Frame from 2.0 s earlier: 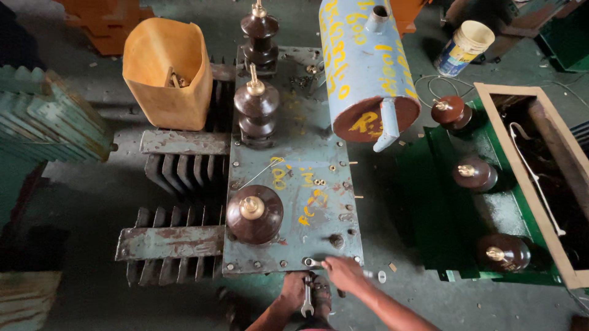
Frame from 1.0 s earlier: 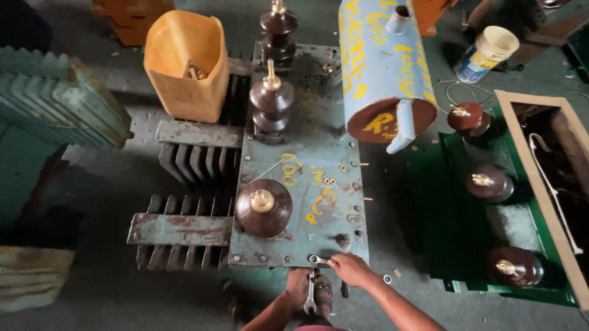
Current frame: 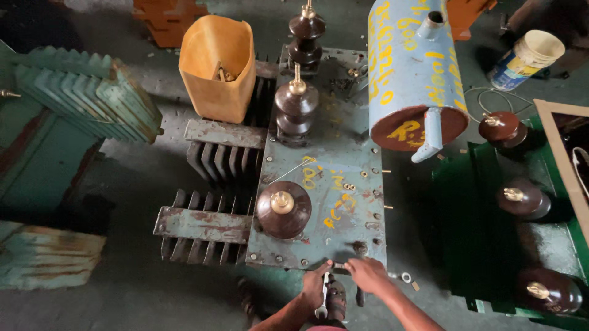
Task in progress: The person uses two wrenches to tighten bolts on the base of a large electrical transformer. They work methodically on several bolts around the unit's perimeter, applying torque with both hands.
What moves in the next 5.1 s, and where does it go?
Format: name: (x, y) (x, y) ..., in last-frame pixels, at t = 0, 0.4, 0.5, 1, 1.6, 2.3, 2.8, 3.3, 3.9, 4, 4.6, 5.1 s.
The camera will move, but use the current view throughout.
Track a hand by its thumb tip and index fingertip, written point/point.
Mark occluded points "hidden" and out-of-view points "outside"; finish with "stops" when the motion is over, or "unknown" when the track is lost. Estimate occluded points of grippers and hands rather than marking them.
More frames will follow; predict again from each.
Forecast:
long double-ended ring spanner: (368, 271) (344, 296) (351, 290) (363, 280) (355, 289) (360, 277) (362, 278) (344, 297) (359, 277) (358, 276) (338, 296) (359, 288)
short open-ended wrench: (324, 297) (321, 297) (320, 298) (318, 300) (315, 298) (321, 297) (320, 297) (321, 297) (312, 293) (308, 292) (318, 293) (315, 301)
left hand: (330, 261)/(330, 270) (326, 265)/(328, 269) (326, 271)/(329, 271) (326, 275)/(329, 270) (323, 276)/(326, 277) (323, 274)/(325, 271) (321, 273)/(325, 275) (322, 262)/(323, 273) (313, 280)/(320, 273) (310, 279)/(319, 271) (317, 269)/(321, 266) (320, 292)/(322, 290)
right hand: (347, 266)/(353, 271) (337, 279)/(339, 280) (339, 276)/(342, 280) (344, 270)/(350, 275) (337, 275)/(343, 281) (339, 271)/(345, 275) (341, 270)/(347, 274) (333, 278)/(335, 283) (339, 269)/(348, 275) (339, 268)/(347, 273) (331, 278)/(332, 288) (343, 280)/(349, 283)

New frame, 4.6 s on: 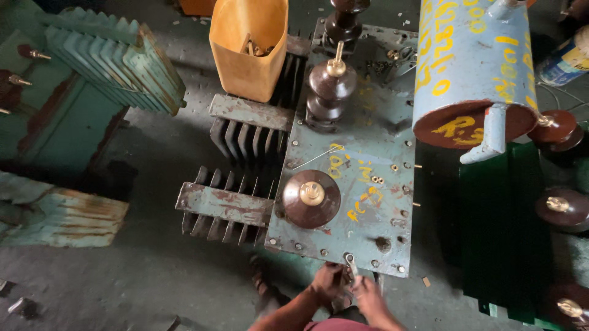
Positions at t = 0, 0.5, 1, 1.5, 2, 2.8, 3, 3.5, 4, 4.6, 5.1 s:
long double-ended ring spanner: (363, 291) (386, 288) (390, 279) (389, 270) (356, 300) (388, 276) (387, 278) (371, 295) (377, 297) (387, 280) (372, 301)
left hand: (344, 262)/(347, 260) (345, 286)/(347, 283) (343, 270)/(345, 265) (343, 272)/(345, 266) (347, 265)/(347, 269) (344, 271)/(344, 264) (344, 271)/(346, 268) (344, 270)/(347, 269) (345, 270)/(347, 268) (344, 271)/(346, 268) (344, 282)/(347, 277)
right hand: (357, 273)/(357, 283) (371, 277)/(375, 280) (370, 268)/(377, 273) (369, 267)/(376, 269) (353, 287)/(353, 299) (369, 269)/(376, 274) (370, 269)/(377, 274) (360, 281)/(361, 288) (365, 282)/(367, 289) (368, 270)/(376, 277) (363, 285)/(366, 293)

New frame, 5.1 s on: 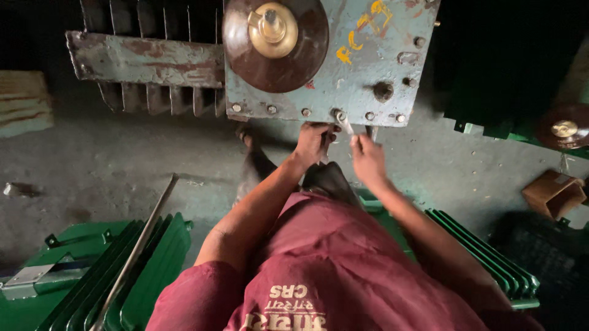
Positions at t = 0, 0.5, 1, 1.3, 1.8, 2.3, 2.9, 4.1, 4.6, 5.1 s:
long double-ended ring spanner: (361, 152) (382, 127) (384, 123) (385, 115) (376, 142) (384, 122) (360, 152) (373, 148) (383, 123) (341, 162)
left hand: (330, 134)/(334, 128) (331, 121)/(332, 116) (330, 121)/(331, 117) (330, 129)/(334, 123) (330, 125)/(333, 119) (329, 122)/(331, 117) (329, 127)/(333, 121) (327, 131)/(329, 125) (329, 126)/(330, 118) (328, 125)/(329, 119)
right hand: (352, 137)/(355, 144) (359, 119)/(368, 124) (358, 119)/(367, 122) (359, 116)/(369, 118) (360, 131)/(365, 136) (361, 120)/(370, 122) (350, 139)/(351, 141) (359, 136)/(363, 139) (362, 123)/(369, 121) (339, 145)/(338, 154)

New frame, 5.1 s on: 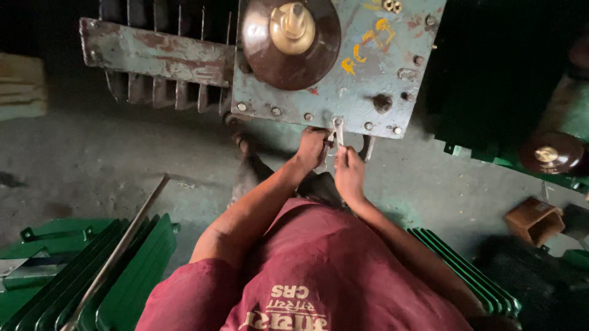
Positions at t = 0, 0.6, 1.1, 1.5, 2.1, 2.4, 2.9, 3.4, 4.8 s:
long double-ended ring spanner: (343, 163) (351, 158) (376, 145) (377, 142) (345, 157) (374, 140) (370, 143) (364, 148) (381, 120)
left hand: (332, 128)/(333, 122) (330, 130)/(333, 123) (332, 132)/(333, 126) (339, 120)/(338, 125) (339, 117)/(336, 121) (339, 116)/(336, 119) stops
right hand: (343, 146)/(341, 155) (344, 138)/(342, 150) (363, 137)/(367, 140) (360, 133)/(365, 135) (345, 141)/(346, 146) (358, 130)/(364, 134) (356, 130)/(360, 134) (351, 134)/(354, 137) (365, 119)/(371, 120)

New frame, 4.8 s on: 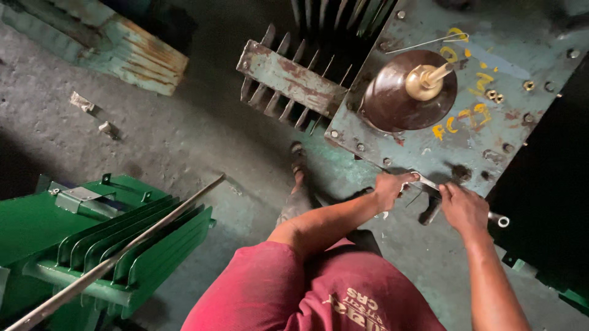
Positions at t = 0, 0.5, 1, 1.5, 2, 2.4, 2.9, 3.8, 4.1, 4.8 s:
long double-ended ring spanner: (458, 198) (450, 209) (433, 223) (416, 228) (404, 223) (446, 211) (432, 225) (441, 216) (426, 225) (437, 221)
short open-ended wrench: (393, 199) (393, 202) (390, 207) (387, 208) (386, 205) (385, 209) stops
steel hex bolt: (415, 176) (416, 179) (412, 182) (412, 182) (409, 180) stops
left hand: (418, 176)/(412, 179) (417, 178)/(412, 181) (414, 182)/(408, 183) (413, 183)/(406, 186) (411, 182)/(405, 185) (411, 184)/(406, 186) stops
right hand: (442, 191)/(447, 195) (437, 197)/(440, 199) (425, 206)/(426, 209) (415, 214)/(415, 219) (409, 208)/(408, 213) (435, 202)/(439, 204) (423, 209)/(425, 213) (427, 203)/(430, 210) (420, 211)/(421, 218) (427, 208)/(431, 211)

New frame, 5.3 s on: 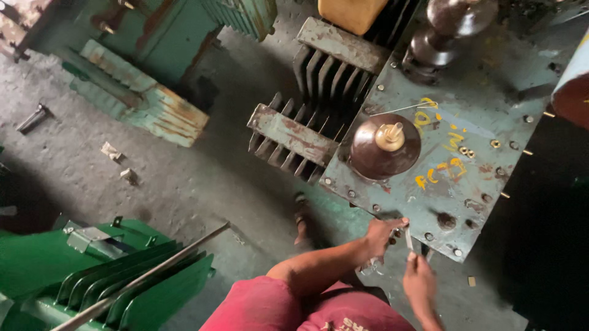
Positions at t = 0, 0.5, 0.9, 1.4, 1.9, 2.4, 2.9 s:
long double-ended ring spanner: (416, 266) (419, 267) (444, 254) (431, 264) (410, 267) (415, 267) (442, 257)
right hand: (410, 252)/(411, 258) (413, 247)/(413, 253) (433, 243)/(437, 251) (420, 251)/(423, 257) (408, 254)/(408, 260) (412, 249)/(412, 257) (432, 245)/(435, 252)

